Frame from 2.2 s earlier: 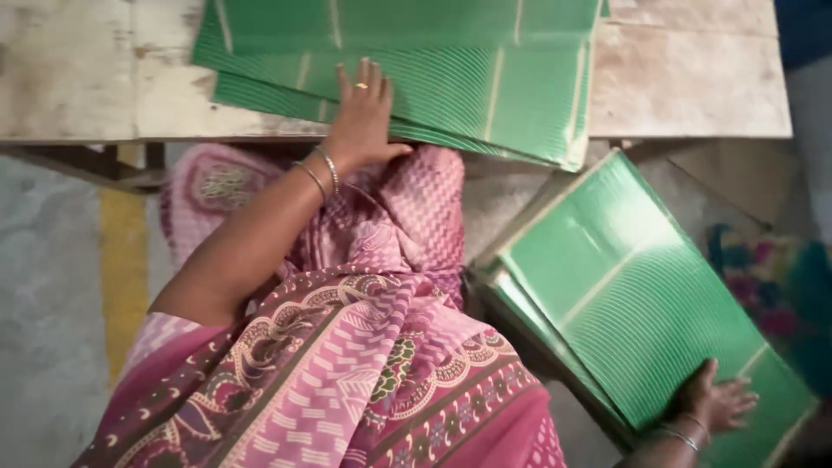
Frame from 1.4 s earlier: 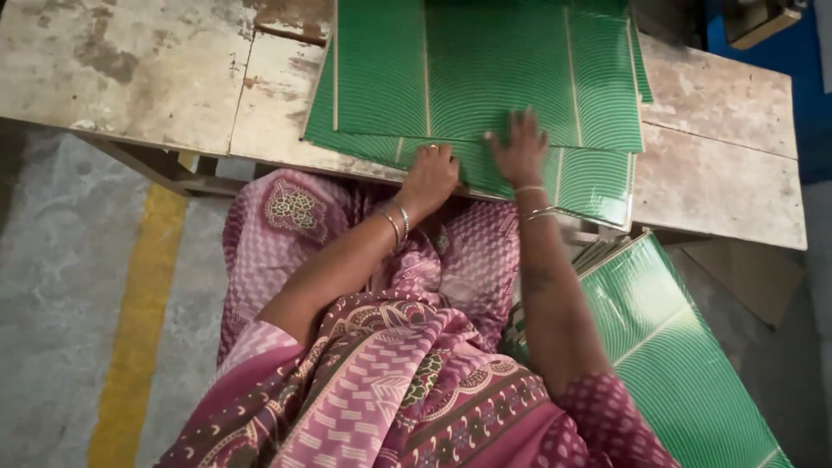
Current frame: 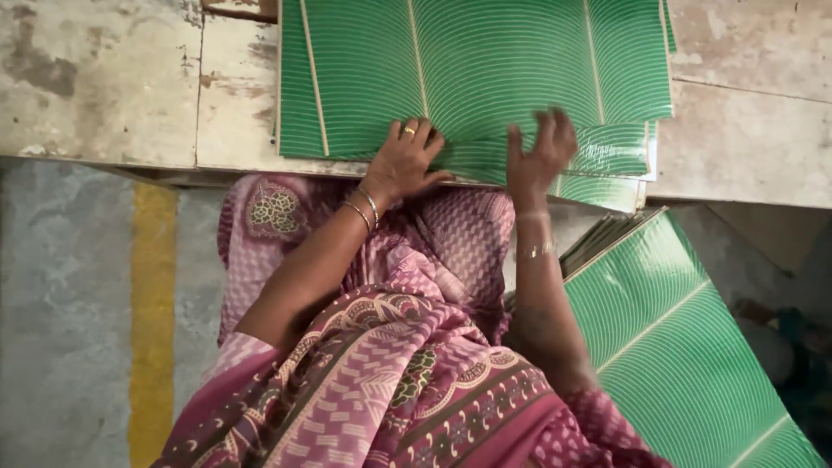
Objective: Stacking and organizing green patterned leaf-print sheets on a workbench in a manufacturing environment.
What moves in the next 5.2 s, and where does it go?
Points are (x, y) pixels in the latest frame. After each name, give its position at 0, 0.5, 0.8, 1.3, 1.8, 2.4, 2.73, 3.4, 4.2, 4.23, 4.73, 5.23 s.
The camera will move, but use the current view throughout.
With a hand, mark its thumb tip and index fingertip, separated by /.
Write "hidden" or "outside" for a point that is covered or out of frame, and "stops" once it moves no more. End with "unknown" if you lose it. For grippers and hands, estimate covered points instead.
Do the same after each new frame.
stack of green leaf-print sheets: (474, 85) (461, 78) (468, 90) (469, 71) (482, 84) (468, 83) (482, 79) (477, 106) (461, 78) (460, 79) (472, 81) (460, 65)
left hand: (452, 180)/(435, 134) (455, 176)/(430, 128) (456, 180)/(437, 120) (455, 176)/(433, 134) (448, 183)/(439, 128) (448, 181)/(436, 125) (444, 179)/(436, 127) (445, 183)/(434, 129) (447, 184)/(433, 126) (447, 185)/(433, 127) (443, 180)/(428, 124) (218, 35)/(183, 54)
right hand: (508, 123)/(532, 115) (478, 145)/(504, 128) (497, 129)/(543, 100) (480, 134)/(512, 97) (486, 139)/(527, 112) (514, 126)/(574, 108) (514, 92)/(568, 57) (501, 103)/(559, 75) (504, 64)/(555, 24) (512, 59)/(570, 21) (464, 104)/(493, 68) (674, 100)/(688, 89)

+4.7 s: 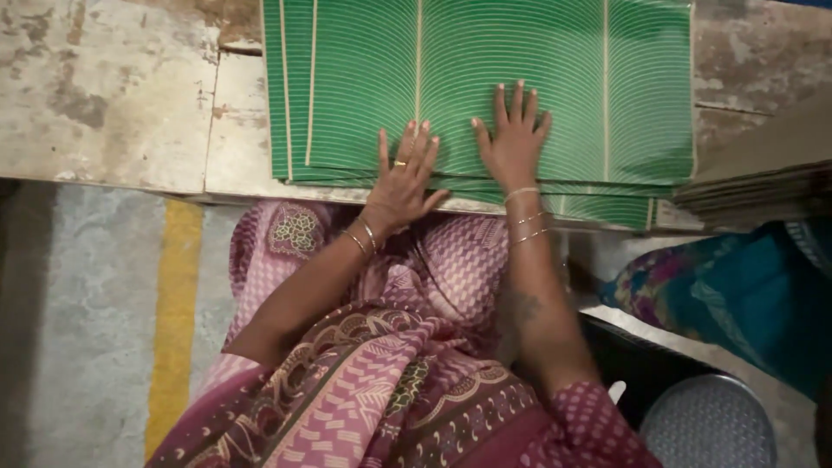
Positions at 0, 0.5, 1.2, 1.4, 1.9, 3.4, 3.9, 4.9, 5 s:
stack of green leaf-print sheets: (481, 94) (471, 77) (483, 82) (487, 78) (473, 89) (466, 82) (462, 81) (464, 73) (468, 72)
left hand: (451, 190)/(436, 135) (238, 51)/(208, 68) (295, 29)/(272, 63) (332, 50)/(258, 30) (463, 206)/(465, 120) (472, 182)/(460, 123) stops
right hand: (473, 116)/(504, 81) (697, 112)/(712, 101) (640, 122)/(672, 134) (697, 99)/(726, 108) (481, 108)/(519, 61) (490, 133)/(526, 108) (483, 105)/(522, 67) (508, 83)/(546, 40) (512, 79)/(548, 35)

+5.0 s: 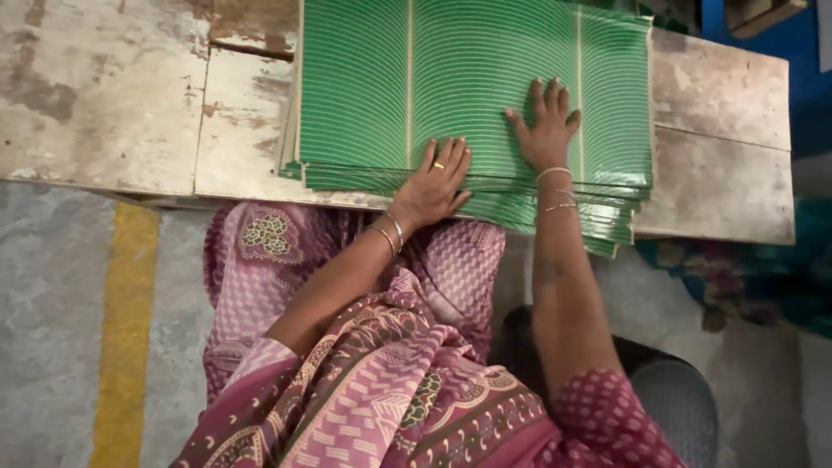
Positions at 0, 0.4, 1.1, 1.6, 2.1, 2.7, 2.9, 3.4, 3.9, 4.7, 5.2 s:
stack of green leaf-print sheets: (473, 97) (472, 112) (490, 90) (477, 111) (489, 97) (495, 90) (515, 98) (507, 96) (510, 105) (507, 98) (496, 86)
left hand: (470, 191)/(466, 145) (472, 193)/(477, 149) (472, 195)/(468, 146) (468, 193)/(472, 150) (470, 195)/(475, 150) (469, 199)/(471, 148) (468, 203)/(467, 155) (466, 207)/(462, 160) (464, 211)/(465, 165) (462, 207)/(459, 160) (461, 206)/(459, 159)
right hand: (509, 109)/(541, 75) (533, 71)/(581, 39) (521, 72)/(563, 33) (483, 119)/(514, 89) (503, 59)/(548, 16) (482, 126)/(515, 92) (500, 98)/(549, 62) (451, 118)/(488, 78) outside (540, 56)/(596, 7) (458, 106)/(486, 62)

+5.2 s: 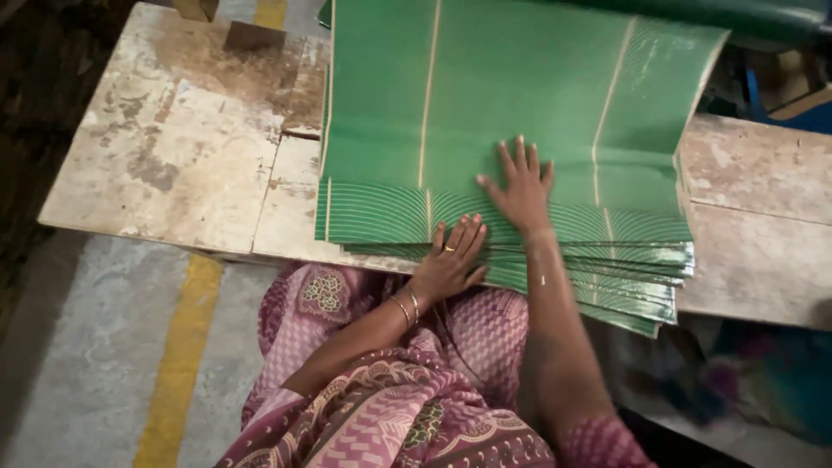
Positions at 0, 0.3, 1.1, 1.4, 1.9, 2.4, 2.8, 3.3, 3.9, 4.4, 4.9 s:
stack of green leaf-print sheets: (501, 162) (495, 168) (527, 180) (601, 204) (745, 221) (769, 214) stops
stack of green leaf-print sheets: hidden hidden hidden hidden (470, 136) (503, 188) (511, 177) (515, 200) (486, 180) (481, 202) (506, 173)
left hand: (487, 269)/(482, 226) (479, 264)/(457, 207) (388, 123)/(392, 137) (486, 165)/(481, 170) (467, 218)/(470, 225) (452, 250)/(434, 210) (462, 266)/(444, 218) (459, 260)/(459, 239) (445, 254)/(449, 230) (434, 254)/(438, 233) (376, 233)/(328, 162)
right hand: (481, 180)/(505, 142) (492, 212)/(513, 178) (479, 205)/(505, 172) (581, 229)/(599, 211) (646, 216)/(683, 207) (560, 241)/(579, 219) (507, 229)/(534, 204) (533, 253)/(556, 231) (623, 238)/(662, 241) (647, 231)/(690, 240) (620, 226)/(677, 243)

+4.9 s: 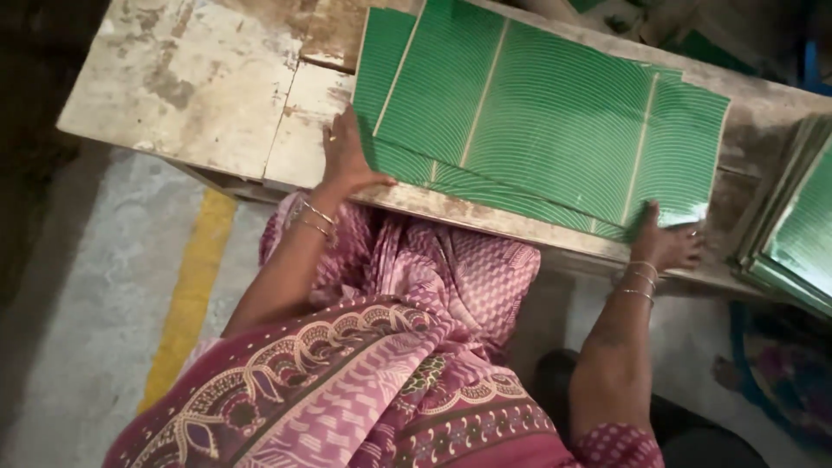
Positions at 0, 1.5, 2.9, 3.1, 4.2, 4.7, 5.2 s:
stack of green leaf-print sheets: (539, 130) (533, 127) (521, 135) (534, 120) (504, 146) (495, 133) (495, 159)
left hand: (395, 184)/(350, 103) (389, 199)/(347, 125) (387, 178)/(343, 131) (389, 203)/(344, 128) (374, 205)/(345, 134) (374, 204)/(345, 132) (369, 199)/(324, 122)
right hand: (655, 198)/(715, 222) (660, 211)/(694, 216) (665, 222)/(711, 234) (677, 225)/(708, 238) (632, 223)/(668, 228) (634, 217)/(670, 224) (658, 219)/(707, 237)

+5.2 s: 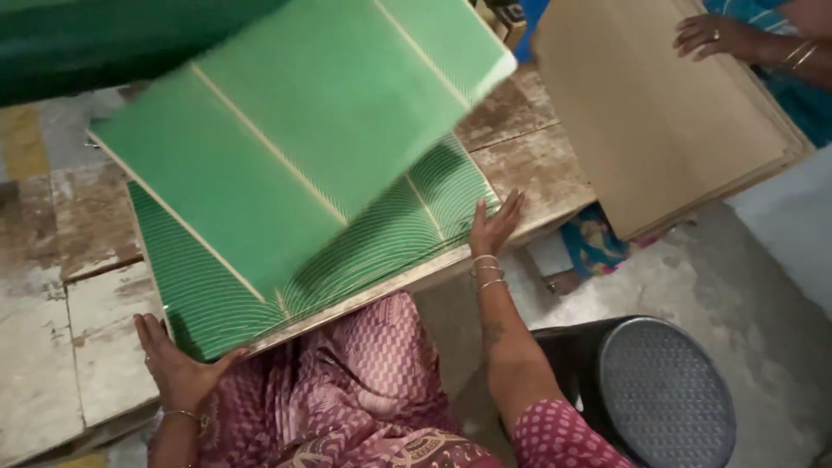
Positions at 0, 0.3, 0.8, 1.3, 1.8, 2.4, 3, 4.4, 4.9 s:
stack of green leaf-print sheets: (325, 241) (331, 223) (317, 275) (333, 241) (334, 230) (349, 314) (349, 314) (321, 258) (336, 254)
green sheet with brown backing: hidden (260, 133) (260, 133) (260, 133) (289, 101) (322, 169) (371, 334) hidden hidden
left hand: (240, 349)/(144, 316) (243, 348)/(158, 308) (261, 320)/(210, 267) (238, 370)/(175, 302) (256, 325)/(166, 298) (138, 276)/(101, 258) (168, 411)/(155, 381) unknown
right hand: (480, 197)/(519, 187) (459, 206)/(482, 193) (385, 267)/(388, 232) (357, 230)/(383, 206) (373, 125)/(428, 84) (524, 144)/(526, 134) (607, 297)/(582, 282) (500, 311)/(505, 297) (512, 277)/(504, 261)

